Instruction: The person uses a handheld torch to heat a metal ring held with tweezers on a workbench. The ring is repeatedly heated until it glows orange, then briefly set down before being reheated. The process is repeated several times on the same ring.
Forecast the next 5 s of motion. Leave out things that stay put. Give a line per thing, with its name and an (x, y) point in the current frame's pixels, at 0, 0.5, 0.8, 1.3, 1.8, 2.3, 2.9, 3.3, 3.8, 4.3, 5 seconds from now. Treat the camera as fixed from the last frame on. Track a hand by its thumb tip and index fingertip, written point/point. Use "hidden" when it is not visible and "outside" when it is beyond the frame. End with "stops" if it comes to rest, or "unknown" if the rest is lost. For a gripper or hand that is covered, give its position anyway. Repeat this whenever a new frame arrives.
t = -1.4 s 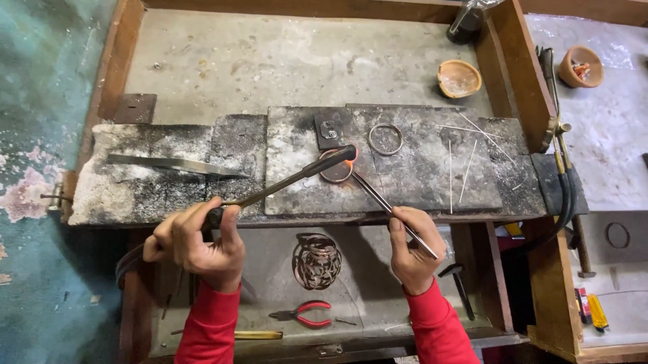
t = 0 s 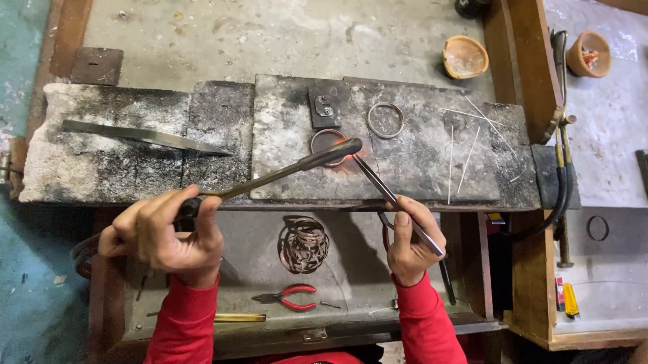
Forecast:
handheld gas torch: (258, 183) (241, 166) (220, 176) (233, 188) (244, 188) (252, 188) (258, 188) (257, 189) (268, 167) (269, 175) (231, 186)
slim steel tweezers: (396, 203) (392, 207) (391, 205) (377, 211) stops
left hand: (213, 201)/(193, 192) (194, 193)/(171, 183) (165, 202)/(146, 195) (177, 204)/(163, 200) (201, 201)/(183, 197) (210, 199)/(190, 193) (221, 200)/(200, 194) (222, 198)/(201, 194) (221, 192)/(199, 183) (223, 193)/(203, 189) (177, 203)/(160, 201)
right hand: (405, 215)/(403, 201) (399, 218)/(399, 205) (399, 217)/(397, 205) (380, 217)/(381, 212) (380, 221)/(383, 213) (376, 218)/(376, 213) (378, 215)/(376, 211) (377, 216)/(375, 213) (379, 218)/(380, 211) stops

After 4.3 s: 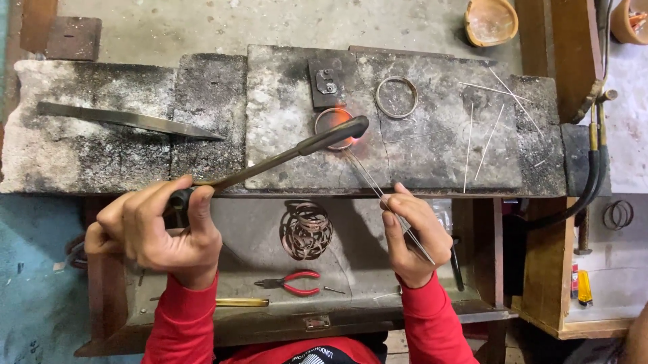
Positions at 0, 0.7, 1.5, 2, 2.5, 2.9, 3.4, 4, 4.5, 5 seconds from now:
handheld gas torch: (261, 167) (219, 179) (202, 158) (212, 161) (188, 152) (215, 158) (232, 148) (250, 169) (232, 177) (228, 140)
left hand: (206, 190)/(187, 183) (154, 203)/(139, 198) (135, 186)/(124, 185) (143, 186)/(131, 183) (108, 191)/(97, 185) (143, 186)/(134, 180) (166, 180)/(148, 173) (180, 189)/(166, 182) (158, 201)/(142, 192) (162, 173)/(144, 164)

